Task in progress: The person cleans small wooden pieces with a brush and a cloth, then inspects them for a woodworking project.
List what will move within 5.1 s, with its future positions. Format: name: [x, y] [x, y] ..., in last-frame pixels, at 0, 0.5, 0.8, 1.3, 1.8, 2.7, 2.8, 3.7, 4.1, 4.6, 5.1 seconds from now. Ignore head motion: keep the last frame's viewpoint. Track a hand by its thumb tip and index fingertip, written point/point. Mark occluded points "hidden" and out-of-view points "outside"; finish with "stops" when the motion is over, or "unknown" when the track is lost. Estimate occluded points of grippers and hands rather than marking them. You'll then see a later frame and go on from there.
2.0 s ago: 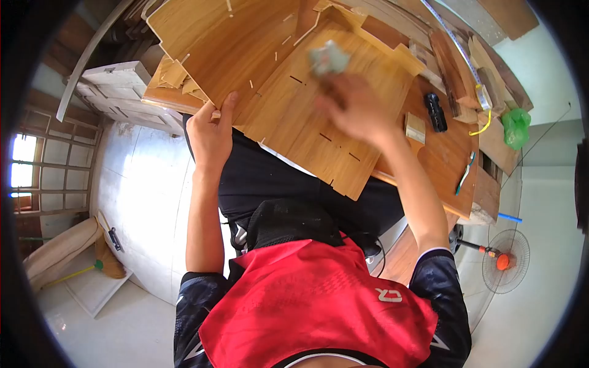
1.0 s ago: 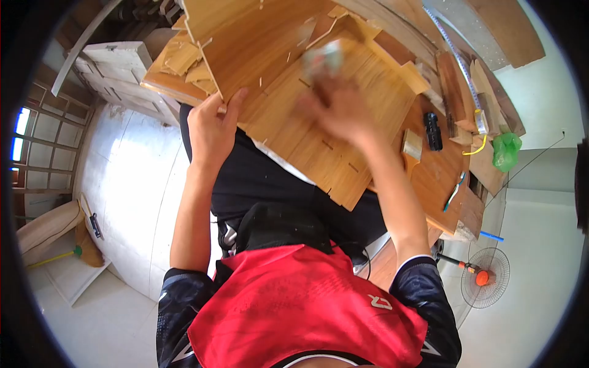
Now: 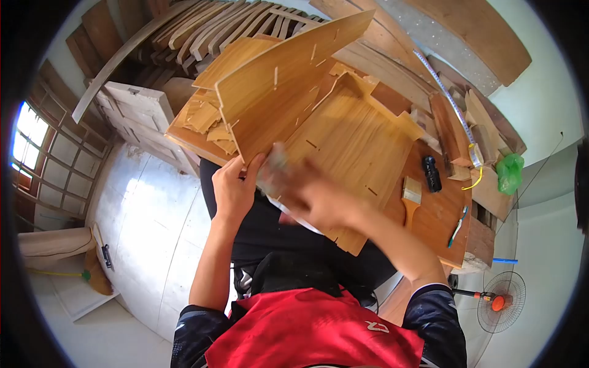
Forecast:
pale green patterned cloth: [274, 173] [340, 112] [305, 143] [360, 114] [342, 127] [372, 142] [325, 164] [289, 147] [375, 139] [374, 147] [350, 162]
slotted wooden panel assembly: [302, 132] [308, 130] [293, 140] [308, 136] [308, 135] [311, 139] [310, 140] [303, 138] [303, 139] [307, 138] [308, 137]
right hand: [284, 219]/[274, 175] [326, 145]/[337, 119] [304, 186]/[309, 148] [340, 143]/[357, 119] [328, 166]/[335, 143] [355, 172]/[366, 148] [313, 218]/[321, 179] [273, 199]/[280, 158] [345, 179]/[363, 142] [351, 195]/[370, 152] [338, 210]/[348, 169]

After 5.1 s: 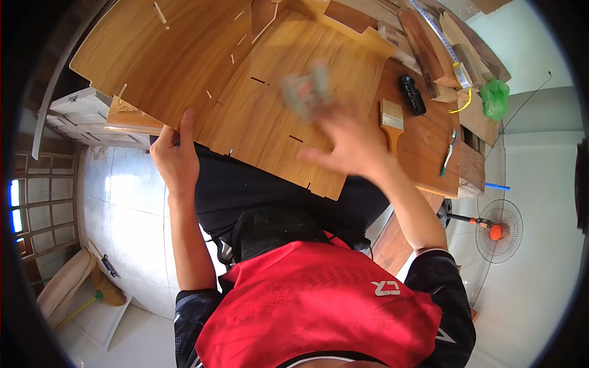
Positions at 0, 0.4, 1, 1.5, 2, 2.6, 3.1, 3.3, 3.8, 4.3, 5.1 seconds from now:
pale green patterned cloth: [307, 92] [291, 111] [311, 112] [287, 107] [305, 149] [306, 139] [252, 83] [321, 135] [255, 63] [254, 72] [250, 68]
slotted wooden panel assembly: [244, 74] [246, 73] [255, 70] [259, 71] [257, 72] [257, 74] [252, 70] [254, 73] [257, 69] [252, 70] [252, 76]
left hand: [188, 113]/[187, 120] [258, 179]/[259, 167] [334, 169]/[318, 116] [318, 188]/[298, 120] [334, 224]/[321, 158] [339, 211]/[313, 146] [307, 143]/[282, 94] [347, 194]/[330, 138] [306, 106]/[267, 61] [293, 103]/[252, 67] [288, 99]/[254, 60]
right hand: [304, 151]/[307, 101] [351, 120]/[337, 97] [360, 119]/[352, 103] [360, 120]/[352, 103] [362, 119]/[351, 103] [366, 118]/[348, 110] [366, 118]/[347, 110] [374, 115]/[350, 106] [378, 115]/[350, 109] [378, 115]/[347, 110] [371, 121]/[341, 114]

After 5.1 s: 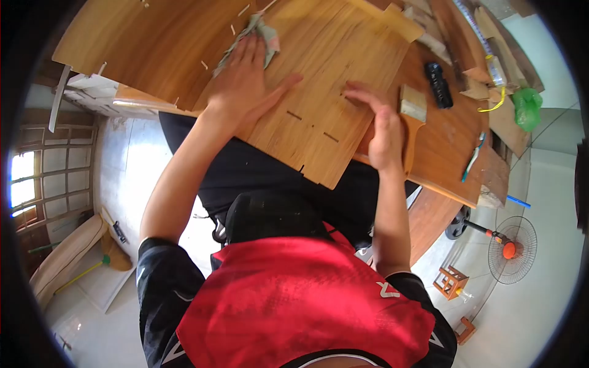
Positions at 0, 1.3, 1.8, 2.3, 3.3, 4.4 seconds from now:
pale green patterned cloth: [252, 42] [311, 8] [265, 39] [396, 39] outside outside
slotted wooden panel assembly: [247, 50] [251, 38] [263, 28] [253, 32] [261, 22] [254, 21]
left hand: [292, 75]/[257, 34] [356, 48]/[323, 9] [290, 84]/[273, 44] [395, 62]/[398, 42] [343, 9]/outside [348, 14]/outside
right hand: [381, 105]/[350, 95] [353, 103]/[352, 111] [357, 103]/[356, 105] [350, 108]/[360, 106] [343, 111]/[361, 117] [331, 120]/[358, 122]

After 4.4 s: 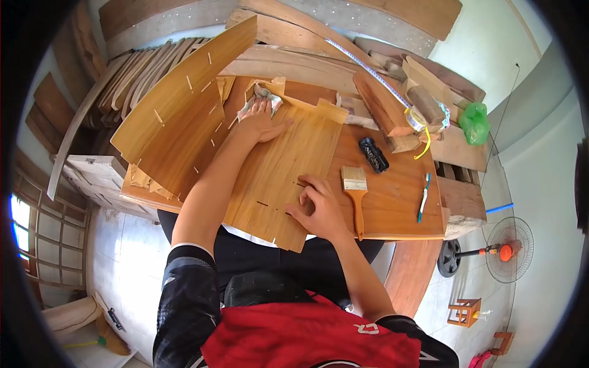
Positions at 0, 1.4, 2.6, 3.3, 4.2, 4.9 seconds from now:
pale green patterned cloth: [260, 101] [320, 122] [242, 133] [257, 79] [266, 123] [216, 173]
slotted wooden panel assembly: [226, 144] [223, 154] [229, 146] [226, 146] [226, 153] [225, 156]
left hand: [291, 121]/[268, 98] [344, 142]/[332, 123] [261, 161]/[241, 132] [288, 89]/[260, 76] [295, 146]/[268, 118] [253, 201]/[218, 167]

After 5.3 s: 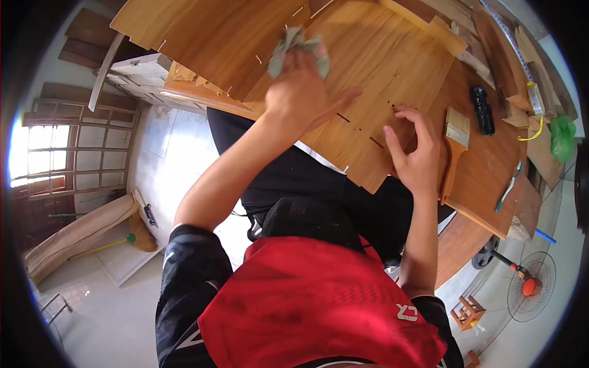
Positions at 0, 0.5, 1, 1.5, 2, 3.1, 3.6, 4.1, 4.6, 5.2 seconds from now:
pale green patterned cloth: [298, 54] [328, 47] [288, 72] [311, 114] [397, 57] [365, 76] [398, 40] [385, 109] [383, 135] [368, 149]
slotted wooden panel assembly: [302, 48] [301, 51] [297, 65] [295, 60] [297, 49] stops
left hand: [355, 94]/[308, 49] [381, 99]/[342, 51] [326, 111]/[300, 76] [334, 158]/[322, 114] [317, 102]/[309, 71] [326, 107]/[310, 70] stops
right hand: [390, 127]/[401, 119] [388, 127]/[398, 116] [384, 128]/[393, 121] [384, 128]/[393, 117] [359, 91]/[382, 60] [324, 134]/[354, 76] [357, 59]/[381, 34] [367, 143]/[372, 115] [349, 198]/[363, 147] [342, 222]/[341, 171]

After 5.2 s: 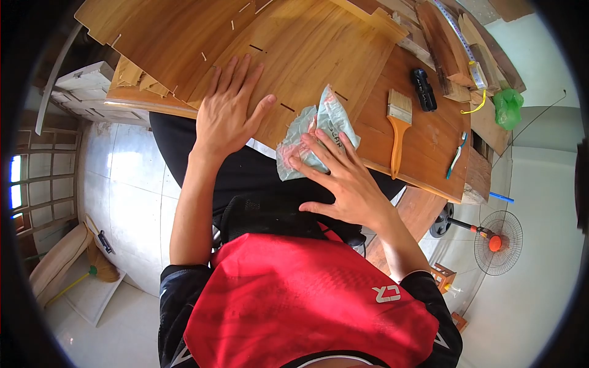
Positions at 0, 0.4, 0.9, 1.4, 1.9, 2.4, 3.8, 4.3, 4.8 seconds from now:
pale green patterned cloth: [318, 134] [317, 135] [346, 67] [343, 14] [295, 7] [328, 39] [345, 72] [362, 109] [345, 93]
slotted wooden panel assembly: [243, 43] [243, 43] [244, 41] [242, 40] [241, 40] [241, 41] [251, 35] stops
right hand: [302, 209]/[293, 159] [301, 205]/[297, 155] [319, 95]/[329, 66] [307, 28]/[323, 10] [265, 39]/[276, 10] [301, 77]/[307, 41] [335, 96]/[331, 84] [359, 129]/[358, 122] [336, 102]/[339, 86]

